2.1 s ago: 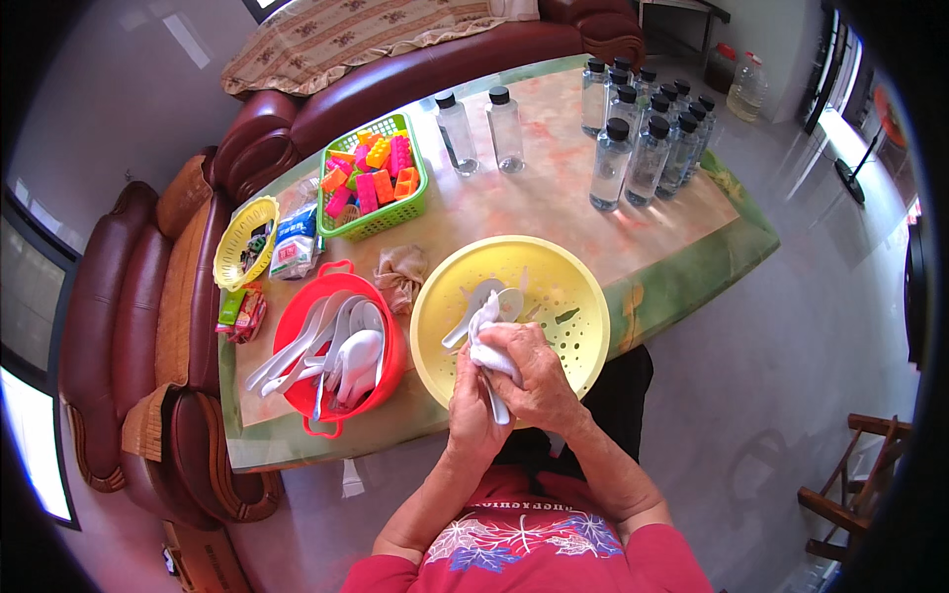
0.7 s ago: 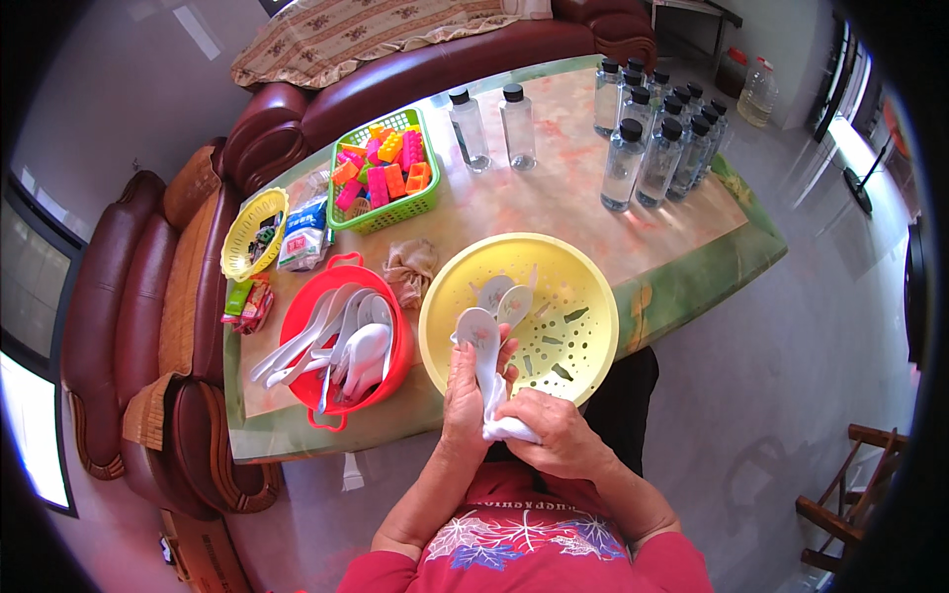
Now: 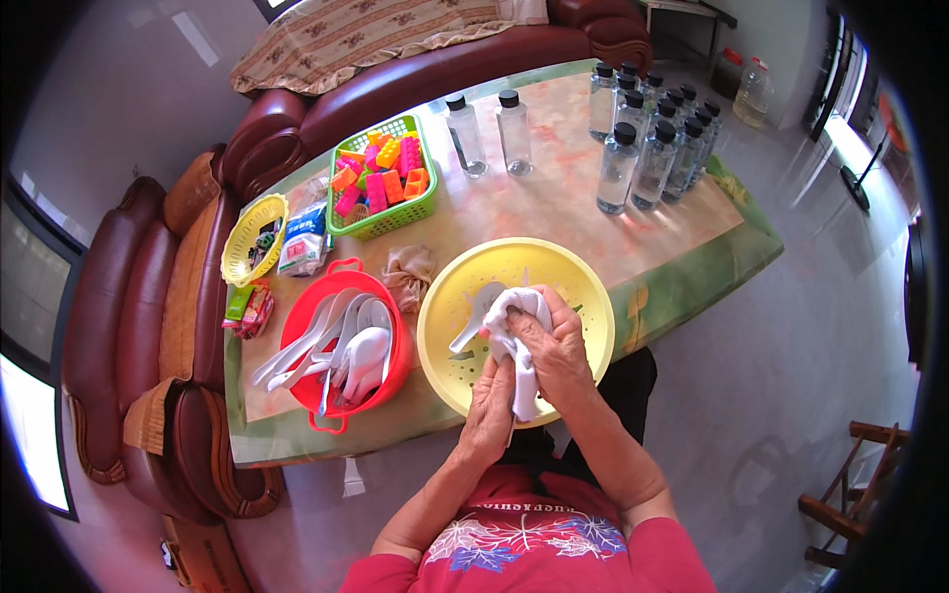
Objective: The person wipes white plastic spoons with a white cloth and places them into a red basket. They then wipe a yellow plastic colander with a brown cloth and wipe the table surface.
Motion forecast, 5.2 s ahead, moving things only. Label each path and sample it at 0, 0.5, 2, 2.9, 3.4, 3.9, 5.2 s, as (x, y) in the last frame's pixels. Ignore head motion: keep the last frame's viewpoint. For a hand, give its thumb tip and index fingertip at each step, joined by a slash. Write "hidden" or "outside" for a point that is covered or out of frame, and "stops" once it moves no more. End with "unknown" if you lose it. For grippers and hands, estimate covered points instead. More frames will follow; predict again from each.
white cloth: (517, 334) (506, 365) (579, 387) (591, 372) (523, 317) (523, 316) (518, 339)
white plastic spoon: (504, 363) (473, 346) (364, 355) stops
white plastic spoon: (509, 312) (509, 312) (509, 312) (524, 314) (521, 347) (518, 350) (521, 368)
left hand: (500, 358)/(507, 335) (466, 343)/(471, 321) (461, 341)/(448, 332) (505, 329)/(503, 329) (492, 334)/(519, 344) (476, 341)/(518, 332) (520, 359)/(535, 355)
right hand: (509, 313)/(506, 306) (500, 366)/(506, 340) (582, 374)/(582, 353) (592, 356)/(596, 336) (521, 329)/(528, 299) (517, 334)/(527, 305) (512, 344)/(499, 316)

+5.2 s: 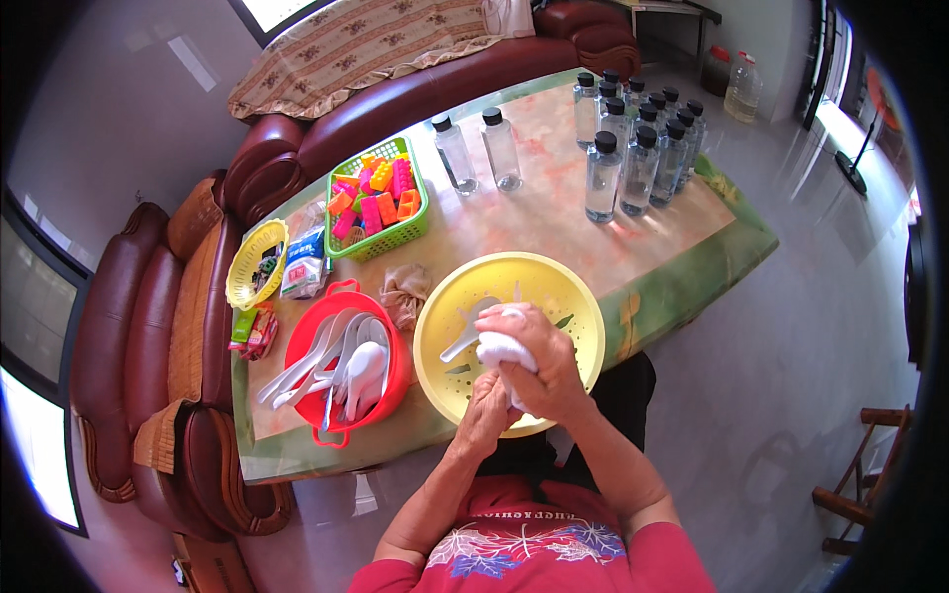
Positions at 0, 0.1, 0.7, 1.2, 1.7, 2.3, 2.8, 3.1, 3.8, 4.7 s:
white cloth: (504, 350) (514, 344) (496, 369) (537, 306) (489, 366) (518, 317) (480, 334) (483, 383) (469, 338) (498, 336)
white plastic spoon: (509, 378) (510, 378) (507, 333) (506, 348) (477, 324) (493, 328) (482, 355) (471, 340) (481, 358) (499, 389)
left hand: (512, 370)/(527, 366) (515, 372)/(532, 377) (493, 365)/(504, 340) (483, 364)/(506, 349) (459, 352)/(483, 331) (483, 350)/(498, 328) (446, 345)/(482, 315) (437, 346)/(491, 332) (454, 351)/(491, 331) (472, 357)/(499, 335)
right hand: (500, 356)/(485, 329) (508, 341)/(491, 321) (490, 382)/(486, 359) (525, 298)/(521, 285) (490, 396)/(486, 352) (517, 308)/(514, 287) (484, 362)/(478, 327) (498, 416)/(483, 386) (476, 396)/(476, 351) (495, 354)/(500, 329)

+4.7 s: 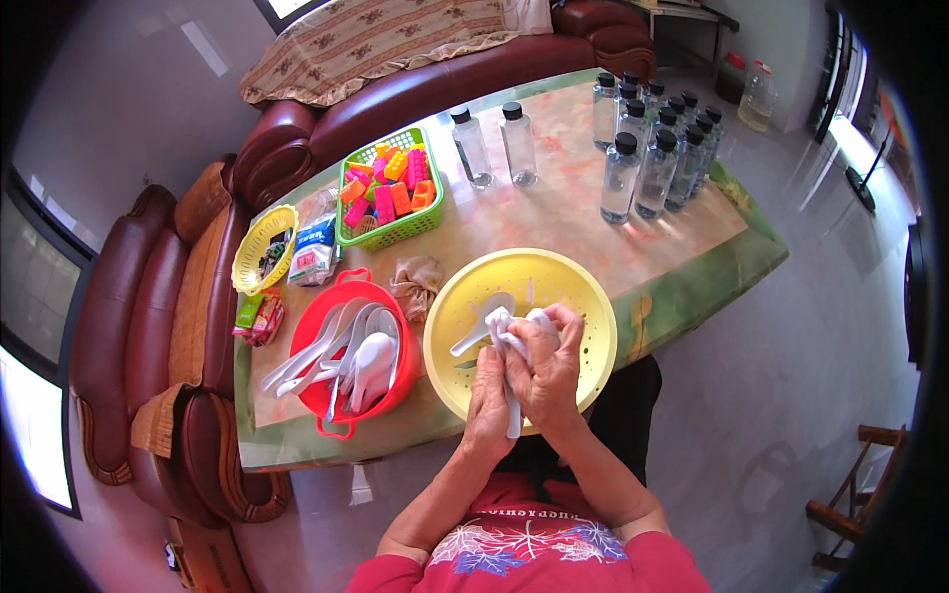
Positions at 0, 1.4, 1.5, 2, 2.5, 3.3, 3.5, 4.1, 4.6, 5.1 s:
white cloth: (513, 332) (519, 340) (516, 346) (509, 360) (488, 370) (496, 357) (504, 386) (530, 381) (573, 364) (587, 343)
white plastic spoon: (510, 385) (499, 353) (495, 354) (484, 336) (486, 339) (466, 354) (368, 336) (353, 346) stops
white plastic spoon: (483, 320) (483, 320) (483, 320) (483, 320) (483, 320) (483, 320) (483, 320) (483, 320) (483, 320) (515, 305)
left hand: (484, 352)/(512, 331) (488, 348)/(500, 322) (484, 347)/(500, 324) (477, 339)/(495, 327) (487, 354)/(501, 327) (449, 332)/(450, 316) (372, 335)/(360, 321) (369, 351)/(358, 343) (475, 344)/(473, 320) (490, 342)/(500, 323)
right hand: (508, 350)/(515, 325) (502, 354)/(504, 342) (501, 365)/(500, 355) (509, 376)/(510, 362) (486, 387)/(483, 356) (492, 377)/(492, 356) (503, 392)/(497, 374) (530, 381)/(525, 368) (574, 364)/(568, 347) (585, 347)/(584, 330)

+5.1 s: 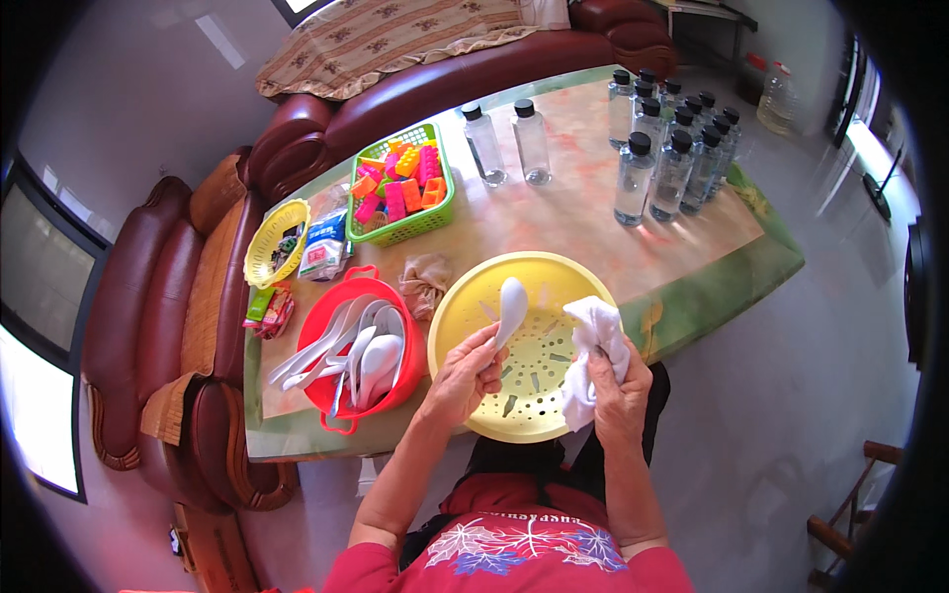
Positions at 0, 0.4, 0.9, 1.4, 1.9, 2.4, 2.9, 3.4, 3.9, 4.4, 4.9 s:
white cloth: (592, 350) (499, 350) (533, 314) (505, 338) (539, 322) (563, 322) (503, 361) (517, 317) (509, 372) (497, 362) (517, 344)
white plastic spoon: (509, 316) (517, 321) (519, 344) (513, 343) (519, 356) (498, 354) (495, 377) (497, 373) (496, 355) (496, 352) (483, 357)
left hand: (495, 344)/(506, 324) (509, 364)/(517, 339) (517, 381)/(531, 358) (508, 385)/(522, 360) (523, 377)/(511, 336) (493, 364)/(509, 365) (482, 359)/(509, 362) (491, 357)/(513, 360) (485, 355)/(511, 361) (472, 352)/(508, 337) (471, 351)/(495, 328)
right hand: (590, 354)/(589, 336) (513, 363)/(508, 330) (531, 318)/(528, 294) (511, 354)/(505, 321) (536, 315)/(538, 297) (564, 350)/(561, 316) (514, 391)/(497, 360) (517, 347)/(518, 323) (508, 383)/(505, 359) (497, 378)/(499, 352) (516, 364)/(516, 333)

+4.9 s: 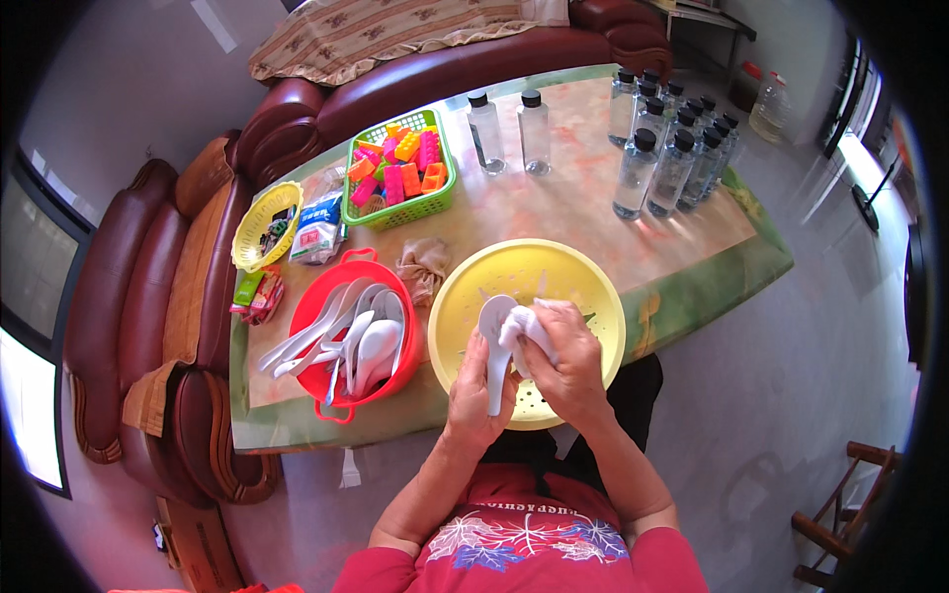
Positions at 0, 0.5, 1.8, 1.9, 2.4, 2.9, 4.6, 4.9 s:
white cloth: (525, 329) (510, 392) (533, 330) (531, 327) (530, 350) (525, 374) (535, 313) (575, 297)
white plastic spoon: (495, 341) (502, 339) (515, 370) (518, 370) (493, 337) (482, 333) (518, 364) (509, 337)
left hand: (474, 337)/(498, 314) (480, 343)/(504, 321) (511, 355)/(512, 343) (513, 353)/(512, 346) (488, 338)/(494, 338) (478, 332)/(484, 323) (530, 385)/(493, 333) (495, 356)/(507, 329)
right hand: (523, 350)/(525, 318) (514, 413)/(499, 383) (521, 340)/(537, 314) (517, 339)/(532, 309) (510, 366)/(518, 353) (519, 384)/(521, 367) (530, 324)/(533, 297) (562, 289)/(573, 275)

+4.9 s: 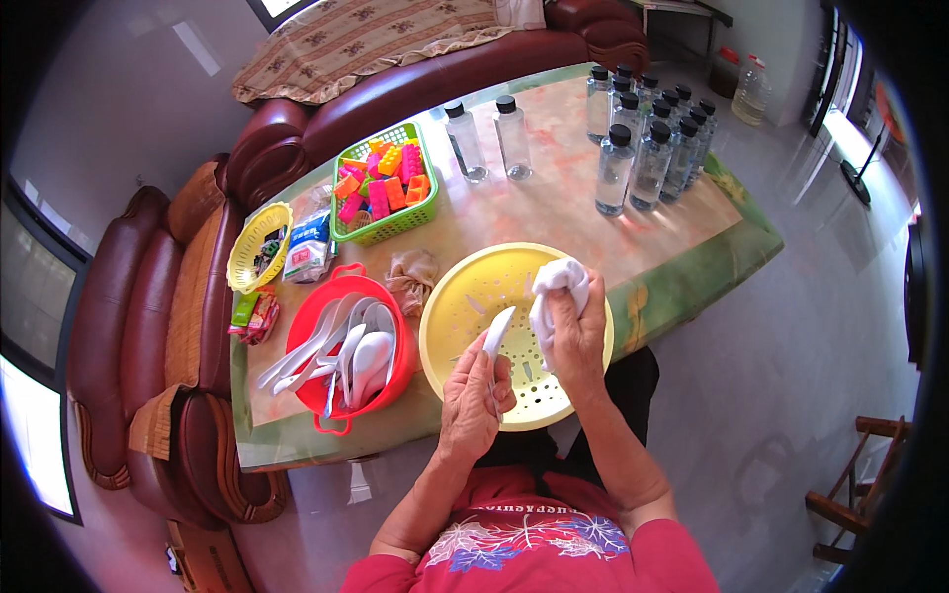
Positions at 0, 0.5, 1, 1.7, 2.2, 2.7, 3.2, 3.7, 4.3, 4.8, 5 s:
white cloth: (558, 296) (486, 346) (484, 351) (495, 325) (502, 384) (487, 345) (517, 437) (586, 408) (619, 343) (612, 342) (650, 308)
white plastic spoon: (495, 341) (489, 363) (488, 370) (494, 370) (488, 358) (485, 371) (445, 344) (343, 334) (358, 339) stops
yellow plastic colander: (516, 335) (516, 335) (516, 335) (516, 335) (516, 335) (516, 335) (516, 335) (516, 335) (514, 338) (513, 329) (539, 293)
left hand: (483, 360)/(494, 333) (456, 349)/(495, 331) (459, 352)/(494, 333) (477, 353)/(505, 329) (466, 355)/(502, 342) (460, 346)/(481, 318) (422, 337)/(437, 317) (361, 338)/(339, 318) (434, 366)/(407, 337) (457, 378)/(432, 345) (476, 371)/(439, 333)
right hand: (543, 290)/(554, 276) (497, 381)/(491, 345) (486, 372)/(484, 342) (491, 340)/(496, 311) (500, 395)/(490, 369) (491, 366)/(487, 330) (520, 440)/(502, 418) (588, 408)/(578, 382) (593, 343)/(625, 322) (590, 337)/(597, 318) (628, 307)/(637, 288)

